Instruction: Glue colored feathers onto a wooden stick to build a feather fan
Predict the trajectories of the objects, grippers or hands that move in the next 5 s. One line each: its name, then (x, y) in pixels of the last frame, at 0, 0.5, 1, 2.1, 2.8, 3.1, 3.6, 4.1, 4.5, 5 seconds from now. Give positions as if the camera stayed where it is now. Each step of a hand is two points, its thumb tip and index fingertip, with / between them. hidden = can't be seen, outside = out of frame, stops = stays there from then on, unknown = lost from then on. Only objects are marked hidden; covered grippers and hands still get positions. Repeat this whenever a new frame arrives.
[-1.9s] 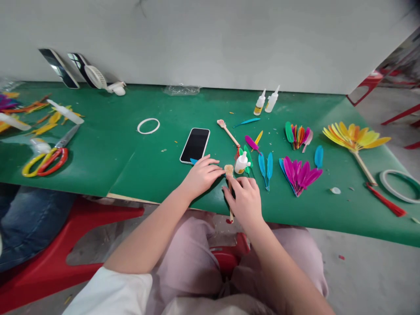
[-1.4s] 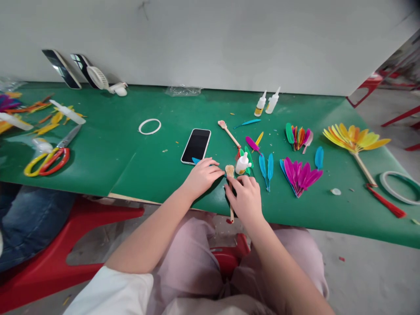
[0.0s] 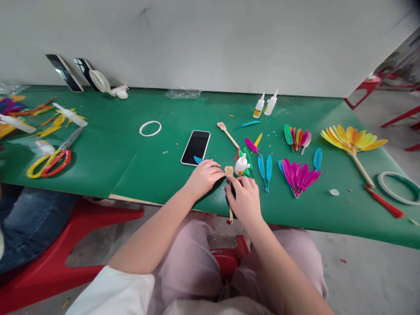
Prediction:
white glue bottle with yellow label: (241, 165) (241, 165) (241, 165) (241, 165) (241, 165) (241, 165) (241, 165) (226, 144) (224, 146) (223, 147)
blue feather: (198, 159) (199, 158) (201, 159) (204, 160) (202, 162) (203, 163) (206, 165) stops
blue feather: (261, 168) (261, 168) (261, 168) (261, 168) (261, 168) (261, 168) (261, 168) (262, 165) (260, 165) (250, 156)
blue feather: (269, 168) (269, 168) (269, 168) (269, 168) (269, 168) (269, 168) (269, 168) (271, 164) (266, 167) (257, 156)
left hand: (222, 176)/(226, 175) (222, 175)/(226, 172) (223, 178)/(228, 176) (226, 178)/(229, 176) (226, 179)/(232, 178) (223, 179)/(232, 176) (245, 173)/(239, 149) (235, 147)/(225, 123) (235, 153)/(222, 127) (255, 175)/(254, 173)
right hand: (229, 187)/(228, 177) (229, 187)/(228, 176) (230, 189)/(228, 183) (230, 189)/(228, 183) (231, 189)/(228, 183) (263, 168)/(261, 163) (265, 176)/(273, 180) (272, 179)/(271, 181) (269, 178)/(271, 181) (251, 174)/(253, 172)

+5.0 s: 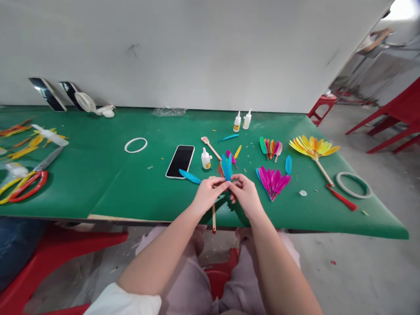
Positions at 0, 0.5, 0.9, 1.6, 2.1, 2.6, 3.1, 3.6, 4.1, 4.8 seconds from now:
blue feather: (224, 166) (221, 167) (217, 166) (228, 174) (219, 178) stops
blue feather: (229, 166) (228, 169) (236, 167) (246, 173) stops
wide blue feather: (289, 164) (289, 164) (289, 164) (287, 164) (267, 152) (182, 172) (191, 175) (192, 174) (245, 157) (250, 165)
left hand: (230, 182)/(231, 182) (227, 177)/(225, 178) (224, 175)/(221, 174) (235, 183)/(229, 162) (223, 175)/(224, 167) (179, 166)/(176, 163) (186, 171)/(182, 161) (186, 168)/(175, 156) (199, 169)/(193, 156) (207, 183)/(213, 177)
right hand: (227, 182)/(230, 180) (224, 186)/(223, 188) (233, 180)/(235, 175) (285, 167)/(292, 161) (266, 156)/(267, 151) (209, 180)/(209, 176) (214, 189)/(214, 187) (214, 187)/(213, 186) (250, 170)/(250, 177) (247, 185)/(251, 190)

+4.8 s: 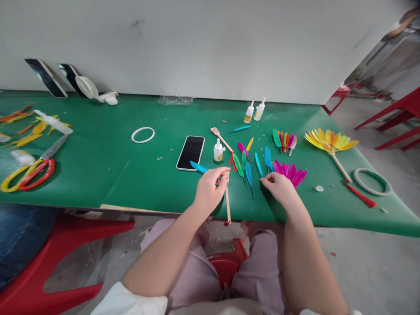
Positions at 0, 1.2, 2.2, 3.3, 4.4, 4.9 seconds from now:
blue feather: (249, 173) (249, 173) (249, 173) (249, 173) (196, 167) (199, 166)
blue feather: (259, 164) (196, 164) (203, 166) (249, 156) stops
left hand: (224, 176)/(230, 170) (187, 155)/(185, 163) (196, 157)/(196, 163) (206, 165)/(209, 166) (195, 159)/(195, 154) (198, 159)/(199, 154)
right hand: (263, 179)/(268, 184) (233, 175)/(231, 174) (224, 177)/(224, 178) (264, 174)/(266, 177) (217, 170)/(219, 172) (229, 168)/(227, 170)

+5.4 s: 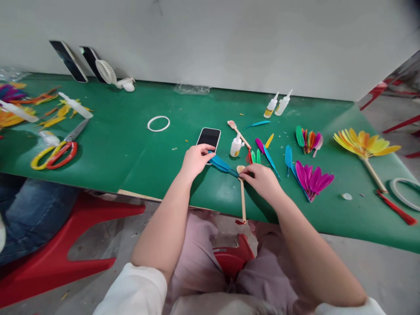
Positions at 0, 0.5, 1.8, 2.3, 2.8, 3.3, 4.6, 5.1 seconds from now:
blue feather: (220, 162) (218, 162) (262, 154) (280, 162) (271, 161) (266, 159) (273, 158) (278, 162)
left hand: (215, 154)/(215, 149) (208, 148)/(207, 141) (247, 175)/(248, 175) (245, 187)/(245, 181) (248, 204)/(247, 193) (248, 204)/(246, 191) (236, 179)/(238, 185) (232, 177)/(236, 184)
right hand: (241, 174)/(241, 177) (242, 173)/(242, 177) (265, 160)/(265, 164) (257, 171)/(252, 174) (250, 174)/(247, 177) (250, 174)/(248, 176) (254, 176)/(248, 176) (258, 173)/(249, 172)

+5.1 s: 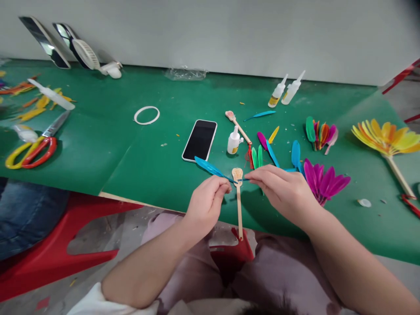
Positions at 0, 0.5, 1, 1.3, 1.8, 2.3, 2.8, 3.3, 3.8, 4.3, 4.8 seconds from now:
white glue bottle with yellow label: (234, 142) (234, 142) (234, 142) (234, 142) (234, 142) (234, 142) (234, 142) (234, 142) (234, 142) (254, 133) (363, 138)
blue feather: (286, 171) (291, 174) (286, 171) (271, 174) (249, 179) (254, 172) (262, 174) (236, 195) (213, 197) (204, 176) (238, 192)
left hand: (225, 185)/(230, 193) (249, 194)/(239, 177) (239, 186)/(242, 184) (236, 185)/(237, 183) (230, 180)/(232, 181) (246, 193)/(248, 194) (262, 199)/(263, 195) (240, 178)/(240, 172) (223, 172)/(222, 167) (208, 176)/(213, 169) (222, 193)/(235, 193)
right hand: (258, 180)/(247, 178) (259, 185)/(248, 180) (261, 184)/(246, 178) (254, 184)/(248, 181) (257, 181)/(249, 178) (261, 177)/(254, 171) (270, 163)/(267, 162) (238, 164)/(237, 164) (244, 139)/(250, 137) (247, 139)/(250, 134) (407, 137)/(333, 123)

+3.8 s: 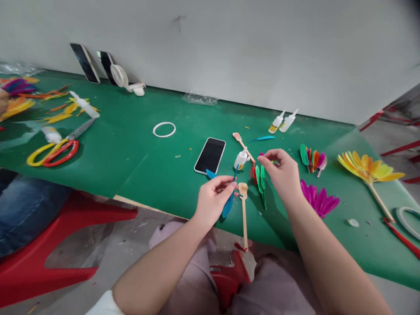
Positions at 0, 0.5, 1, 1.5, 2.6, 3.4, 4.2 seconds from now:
white glue bottle with yellow label: (241, 160) (261, 154) (339, 165) (294, 182) (286, 179) (279, 175) (304, 178)
blue feather: (228, 204) (223, 184) (252, 199) (256, 207) stops
left hand: (238, 182)/(235, 179) (226, 185)/(231, 180) (238, 199)/(251, 199) (241, 205)/(253, 206) (242, 202)/(252, 202) (241, 204)/(253, 204) (239, 204)/(251, 206)
right hand: (255, 158)/(258, 157) (257, 158)/(258, 154) (356, 166)/(320, 154) (295, 178)/(286, 181) (283, 180)/(275, 171) (288, 173)/(270, 162) (308, 177)/(294, 163)

